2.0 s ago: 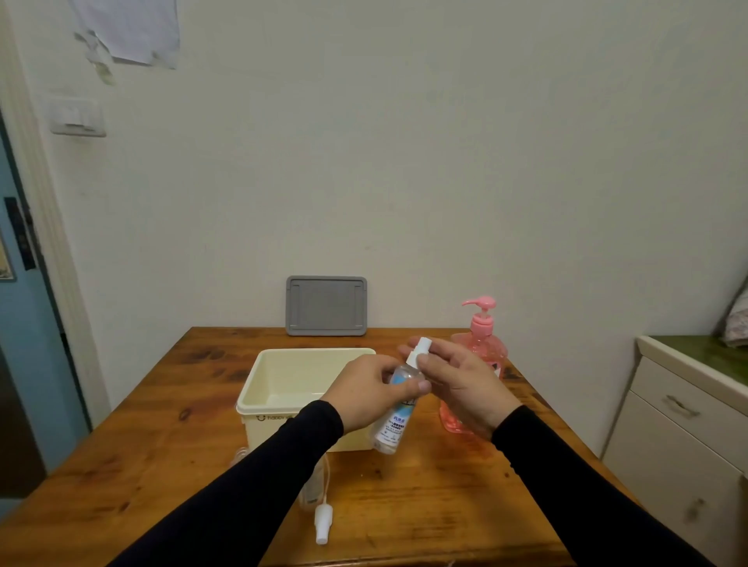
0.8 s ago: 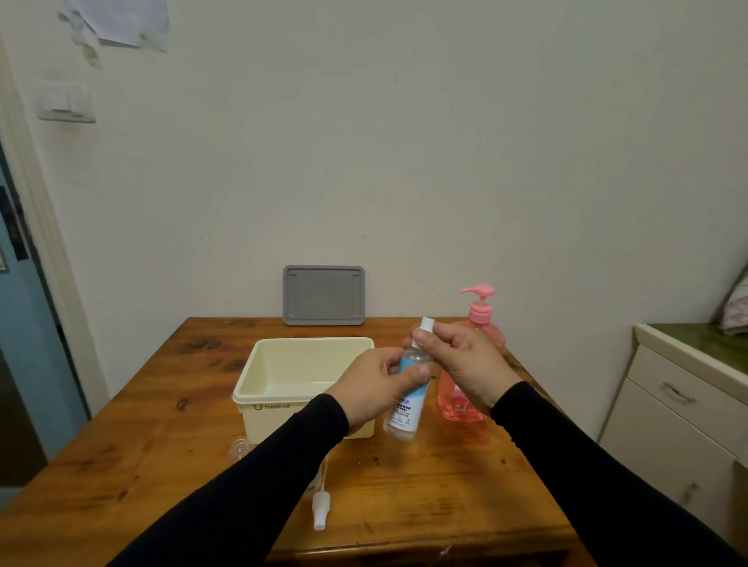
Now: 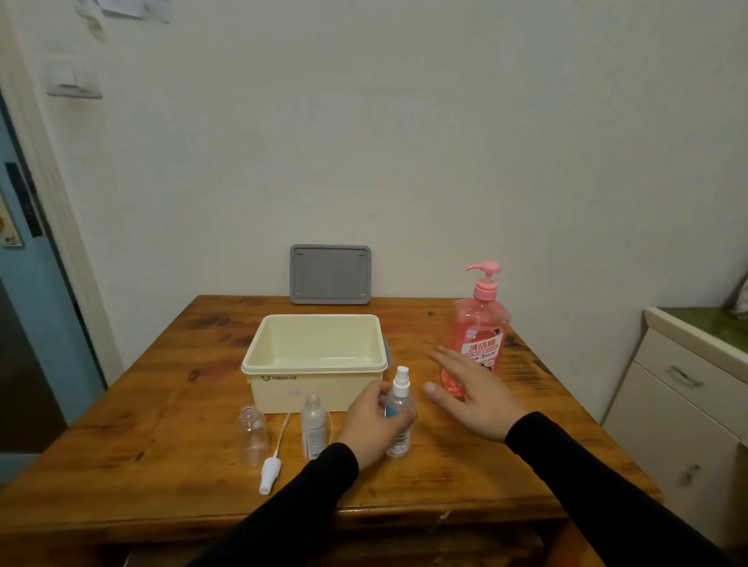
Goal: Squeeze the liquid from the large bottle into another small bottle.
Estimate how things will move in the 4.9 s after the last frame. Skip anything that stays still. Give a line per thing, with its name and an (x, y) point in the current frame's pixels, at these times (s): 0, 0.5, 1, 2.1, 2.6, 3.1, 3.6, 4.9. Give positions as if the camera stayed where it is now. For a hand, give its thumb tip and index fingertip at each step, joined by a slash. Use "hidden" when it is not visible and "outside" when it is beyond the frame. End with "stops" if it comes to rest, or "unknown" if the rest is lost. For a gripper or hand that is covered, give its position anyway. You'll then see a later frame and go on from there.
small bottle with white and peach label: (314, 428) (314, 428) (309, 430) (421, 281) (459, 256) (471, 244) (469, 249) (467, 241)
left hand: (417, 408)/(403, 392) (391, 383)/(381, 348) (329, 422)/(316, 403) (419, 311)/(408, 289) (452, 292)/(450, 269) (462, 279)/(468, 254) (463, 285)/(467, 260) (465, 276)/(470, 253)
right hand: (425, 385)/(427, 349) (434, 400)/(439, 359) (427, 400)/(433, 363) (464, 297)/(464, 277) (487, 221)/(490, 247) (478, 237)/(471, 261) (471, 258)/(464, 278) (471, 247)/(464, 269)

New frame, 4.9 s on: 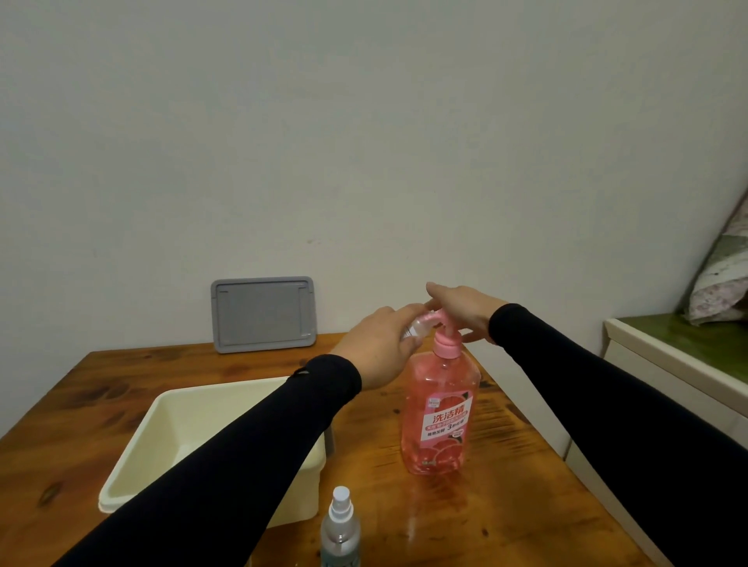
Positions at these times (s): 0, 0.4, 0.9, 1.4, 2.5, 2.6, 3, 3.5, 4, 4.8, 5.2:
right hand: (427, 286)/(420, 311) (428, 302)/(424, 322) (427, 306)/(424, 324) (429, 306)/(425, 326) (430, 313)/(424, 325) (428, 302)/(423, 319) (428, 309)/(424, 323) (428, 307)/(424, 325) (428, 302)/(422, 322) (427, 296)/(421, 320) (431, 313)/(425, 328)

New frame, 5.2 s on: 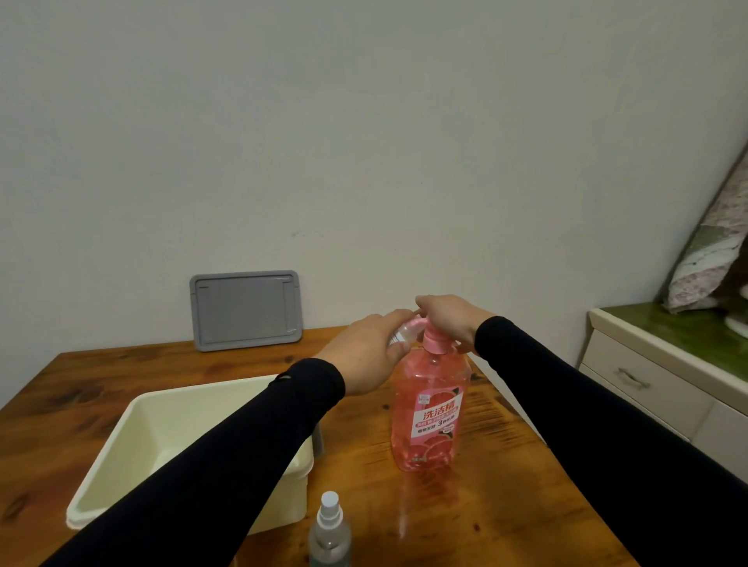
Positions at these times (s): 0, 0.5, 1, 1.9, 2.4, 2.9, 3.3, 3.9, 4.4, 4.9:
right hand: (420, 306)/(414, 322) (418, 301)/(412, 317) (417, 300)/(410, 315) (414, 281)/(412, 299) (416, 282)/(414, 300) (414, 286)/(411, 304) (416, 296)/(410, 313) stops

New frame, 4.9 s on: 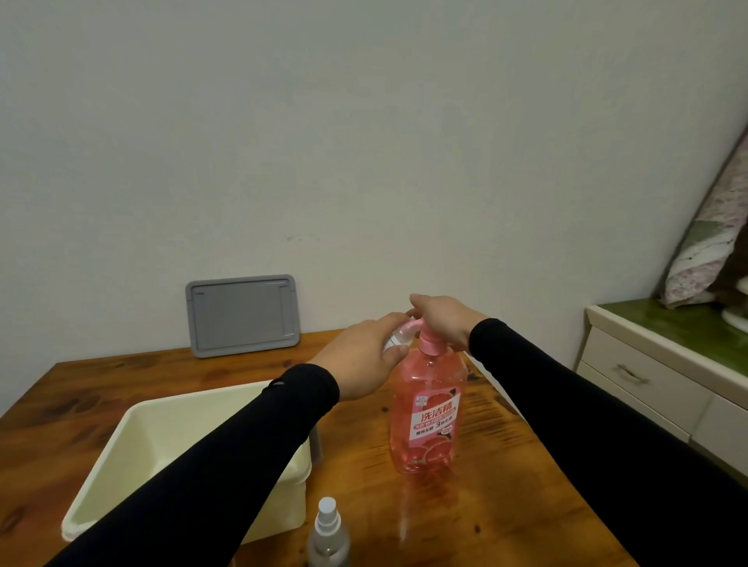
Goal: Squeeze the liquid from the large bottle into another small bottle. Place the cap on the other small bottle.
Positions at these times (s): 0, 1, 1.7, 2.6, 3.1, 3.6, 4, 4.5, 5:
small bottle with white and peach label: (399, 338) (399, 335) (390, 334) (344, 351) (252, 414) (149, 475) (104, 516) (116, 529) (119, 515)
left hand: (408, 339)/(410, 307) (408, 335)/(409, 303) (408, 335)/(405, 307) (363, 339)/(358, 307) (275, 395)/(269, 354) (173, 450)/(166, 397) (133, 488)/(119, 437) (144, 502)/(136, 448) (145, 493)/(137, 440)
right hand: (411, 297)/(403, 318) (412, 288)/(404, 310) (424, 263)/(417, 296) (440, 267)/(431, 294) (392, 300)/(378, 297) (255, 428)/(267, 373) outside outside outside/(139, 552)

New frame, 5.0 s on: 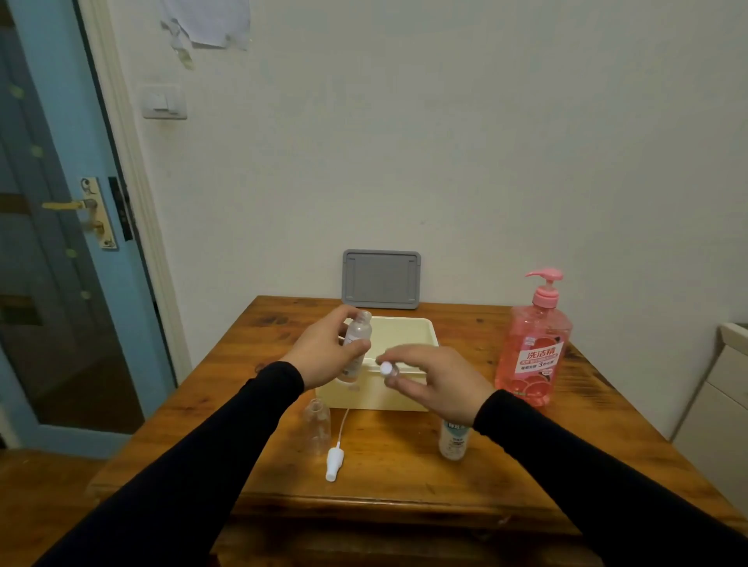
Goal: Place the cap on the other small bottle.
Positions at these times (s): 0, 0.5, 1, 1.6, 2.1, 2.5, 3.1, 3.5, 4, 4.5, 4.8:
small bottle with white and peach label: (355, 346) (376, 355) (393, 349) (410, 345) (414, 346) (422, 344) (415, 344) (416, 343) (418, 348) (411, 342) (420, 346)
white spray cap with dip tube: (388, 369) (451, 250) (442, 269) (437, 297) (438, 302) (444, 296) (435, 299) (435, 298) (440, 301) (429, 299) (440, 301)
left hand: (369, 337)/(364, 312) (392, 347)/(386, 322) (410, 345)/(403, 317) (428, 334)/(421, 312) (433, 334)/(430, 313) (441, 328)/(440, 311) (435, 329)/(432, 314) (433, 326)/(432, 312) (438, 330)/(435, 316) (430, 324)/(427, 313) (440, 328)/(438, 317)
right hand: (385, 375)/(373, 358) (442, 258)/(444, 242) (435, 276)/(437, 260) (434, 303)/(428, 289) (426, 308)/(433, 301) (427, 294)/(422, 295) (428, 306)/(433, 302) (430, 294)/(414, 303) (420, 303)/(423, 298) (427, 305)/(419, 307) (423, 300)/(417, 299)

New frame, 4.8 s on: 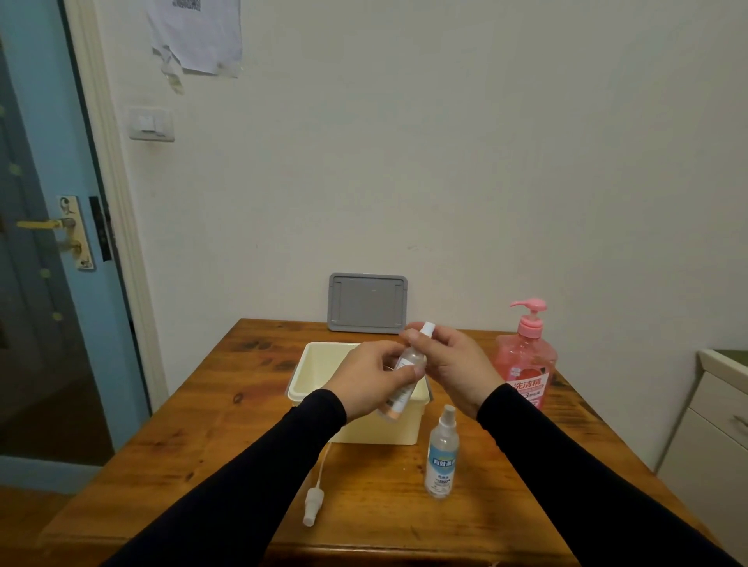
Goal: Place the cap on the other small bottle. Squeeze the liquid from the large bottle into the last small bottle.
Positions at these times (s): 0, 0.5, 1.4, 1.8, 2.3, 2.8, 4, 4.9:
small bottle with white and peach label: (404, 380) (394, 377) (401, 376) (403, 372) (402, 375) (398, 383) (390, 461) (389, 461)
white spray cap with dip tube: (424, 333) (414, 333) (417, 320) (416, 315) (414, 317) (407, 331) (392, 424) (391, 424)
left hand: (424, 361)/(423, 350) (415, 359)/(413, 349) (415, 350)/(423, 355) (413, 344)/(423, 351) (413, 347)/(424, 353) (413, 359)/(414, 355) (402, 461)/(393, 434) (317, 459)/(303, 433)
right hand: (407, 333)/(402, 330) (405, 338)/(408, 333) (412, 320)/(398, 327) (415, 316)/(399, 318) (410, 316)/(396, 322) (403, 334)/(392, 338) (414, 393)/(416, 351) (401, 387)/(405, 352)

